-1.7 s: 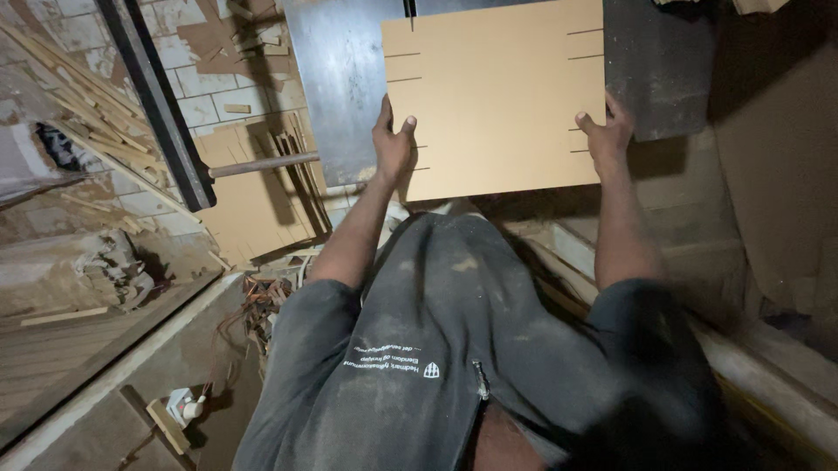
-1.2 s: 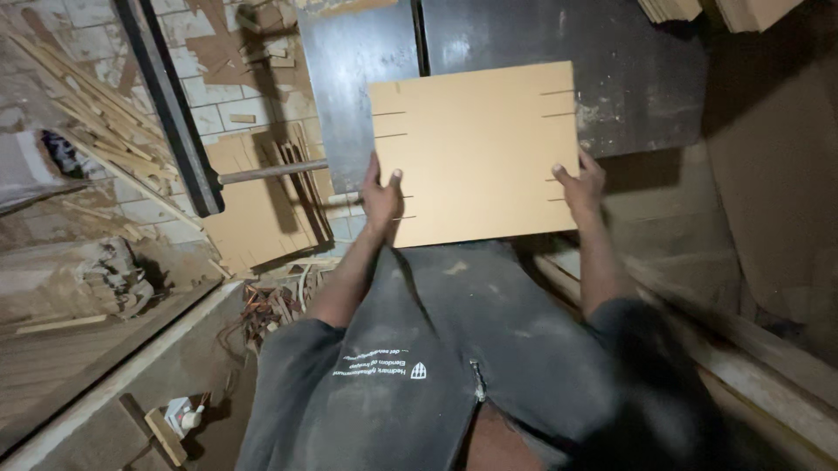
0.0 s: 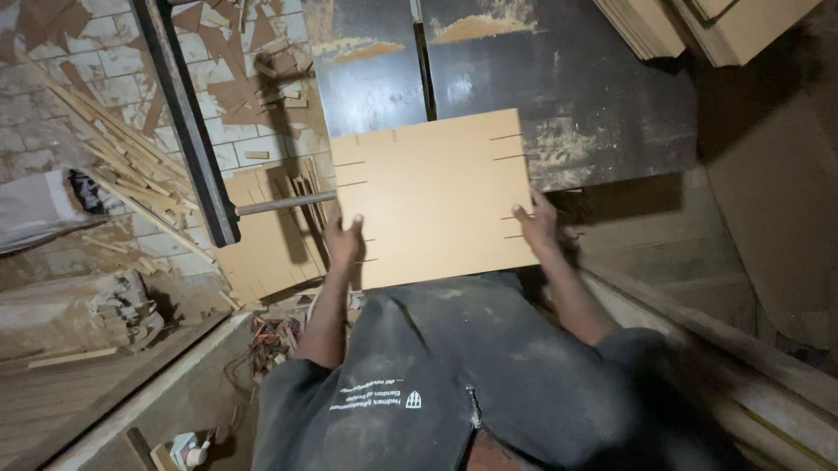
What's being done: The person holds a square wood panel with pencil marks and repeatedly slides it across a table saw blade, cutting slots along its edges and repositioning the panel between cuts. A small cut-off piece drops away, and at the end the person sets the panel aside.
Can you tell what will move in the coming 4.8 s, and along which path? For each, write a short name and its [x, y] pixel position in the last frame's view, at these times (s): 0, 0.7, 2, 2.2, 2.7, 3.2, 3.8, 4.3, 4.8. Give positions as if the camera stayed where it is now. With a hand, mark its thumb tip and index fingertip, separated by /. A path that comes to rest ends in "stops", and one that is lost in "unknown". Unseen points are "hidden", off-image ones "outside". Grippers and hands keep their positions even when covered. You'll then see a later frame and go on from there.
tan wood panel with slots on four edges: [433, 199] [413, 170] [381, 177] [377, 167] [362, 198] [351, 213] [470, 141] [468, 134] [486, 185]
left hand: [363, 211]/[347, 189] [340, 184]/[319, 159] [307, 194]/[289, 167] [304, 185]/[286, 157] [291, 213]/[259, 181] [424, 271]/[436, 273] [362, 141]/[340, 110] [356, 142]/[334, 104] [412, 196]/[393, 164]
right hand: [512, 203]/[525, 177] [490, 171]/[501, 144] [463, 178]/[472, 152] [462, 172]/[473, 144] [438, 206]/[455, 161] [441, 184]/[442, 170] [540, 135]/[550, 124] [539, 136]/[550, 113] [556, 184]/[575, 154]

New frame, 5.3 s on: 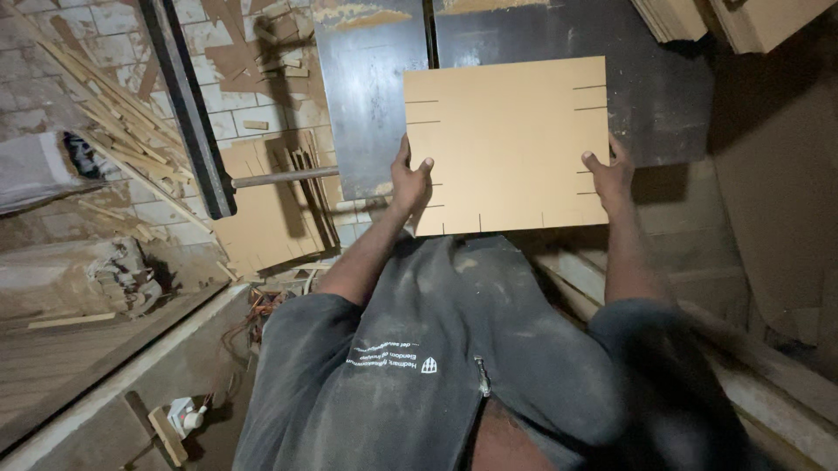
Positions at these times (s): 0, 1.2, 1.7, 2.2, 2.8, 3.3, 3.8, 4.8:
tan wood panel with slots on four edges: [508, 147] [477, 155] [472, 117] [426, 170] [420, 143] [419, 145] [387, 165] [348, 224]
left hand: [435, 155]/[419, 121] [408, 167]/[392, 138] [403, 130]/[387, 96] [357, 183]/[334, 162] [350, 154]/[326, 123] [345, 157]/[323, 123] [316, 177]/[293, 148] [279, 285]/[266, 280]
right hand: [580, 148]/[604, 122] [553, 155]/[574, 127] [549, 118]/[568, 89] [508, 165]/[524, 137] [500, 137]/[515, 105] [497, 144]/[517, 117] [472, 158]/[484, 128] [404, 201]/[396, 180]

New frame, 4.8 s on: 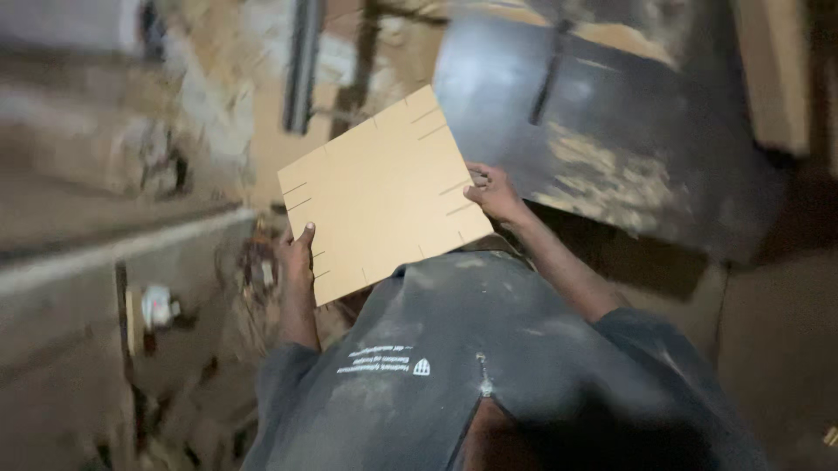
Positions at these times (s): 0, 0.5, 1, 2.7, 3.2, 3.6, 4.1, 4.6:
tan wood panel with slots on four edges: [380, 196] [348, 252] [304, 149] stops
tan rectangular wood panel: hidden hidden hidden outside outside [744, 188] [643, 198] [577, 157]
left hand: [313, 221]/[302, 211] [284, 312]/[272, 311] [275, 243]/[265, 240] [422, 257]/[419, 246] [540, 220]/[543, 198] [694, 145]/[690, 146] [552, 157]/[559, 135] [488, 130]/[484, 94]
right hand: [466, 190]/[465, 169] [334, 205]/[333, 196] [353, 179]/[356, 167] outside [724, 229]/[742, 218] [594, 275]/[607, 266] [699, 233]/[710, 222] [627, 174]/[642, 168]

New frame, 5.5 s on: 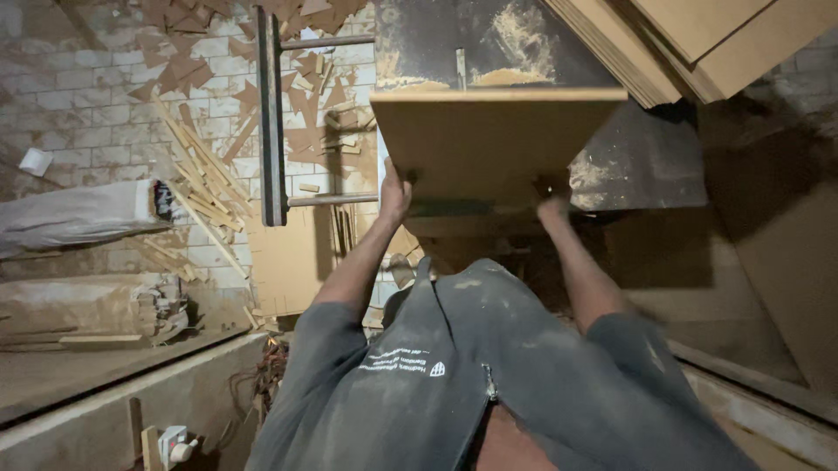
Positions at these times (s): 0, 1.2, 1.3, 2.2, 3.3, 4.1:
tan rectangular wood panel: [484, 147] [507, 202] [506, 199] [504, 158] [487, 172] [452, 214]
left hand: [411, 167]/[394, 134] [456, 220]/[441, 199] [457, 217]/[443, 196] [458, 169]/[439, 148] [440, 188]/[425, 167] [402, 234]/[387, 216]
right hand: [528, 170]/[551, 151] [553, 226]/[566, 205] [552, 223]/[570, 201] [547, 181]/[571, 161] [535, 197]/[554, 173] [507, 241]/[519, 216]

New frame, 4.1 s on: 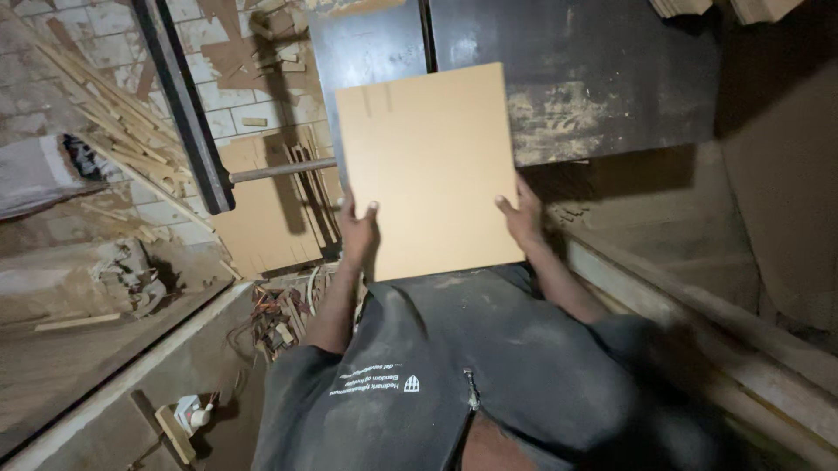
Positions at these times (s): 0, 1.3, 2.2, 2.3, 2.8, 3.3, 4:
tan rectangular wood panel: [431, 173] [410, 144] [397, 137] [398, 127] [400, 151] [394, 166] [304, 141]
left hand: [376, 204]/[355, 181] [356, 173]/[329, 147] [340, 166]/[314, 143] [340, 156]/[314, 131] [339, 181]/[321, 159] [346, 204]/[313, 176] [283, 221]/[189, 249]
right hand: [496, 197]/[508, 167] [475, 166]/[488, 136] [461, 158]/[476, 126] [461, 147]/[475, 115] [463, 170]/[477, 140] [331, 160]/[306, 140] [413, 88]/[412, 73]

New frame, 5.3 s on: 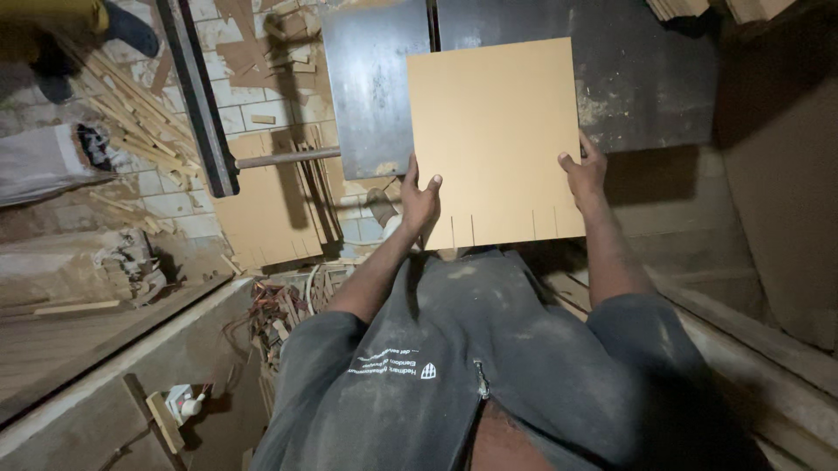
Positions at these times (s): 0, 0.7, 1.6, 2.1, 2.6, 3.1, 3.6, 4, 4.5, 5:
tan rectangular wood panel: [498, 145] [497, 105] [478, 143] [478, 107] [471, 152] [414, 154] [411, 132] [407, 97] [407, 157] [399, 150]
left hand: [440, 173]/[418, 143] [439, 133]/[417, 104] [423, 176]/[401, 150] [422, 137]/[397, 106] [414, 180]/[391, 155] [357, 186]/[337, 161] [358, 167]/[335, 137] [357, 132]/[332, 101] [352, 191]/[330, 164] [345, 185]/[324, 158]
right hand: [559, 152]/[574, 125] [556, 110]/[575, 79] [542, 156]/[558, 127] [541, 113]/[557, 83] [528, 161]/[547, 135] [477, 165]/[489, 136] [476, 141]/[490, 112] [472, 102]/[487, 70] [471, 167]/[483, 138] [463, 159]/[476, 130]

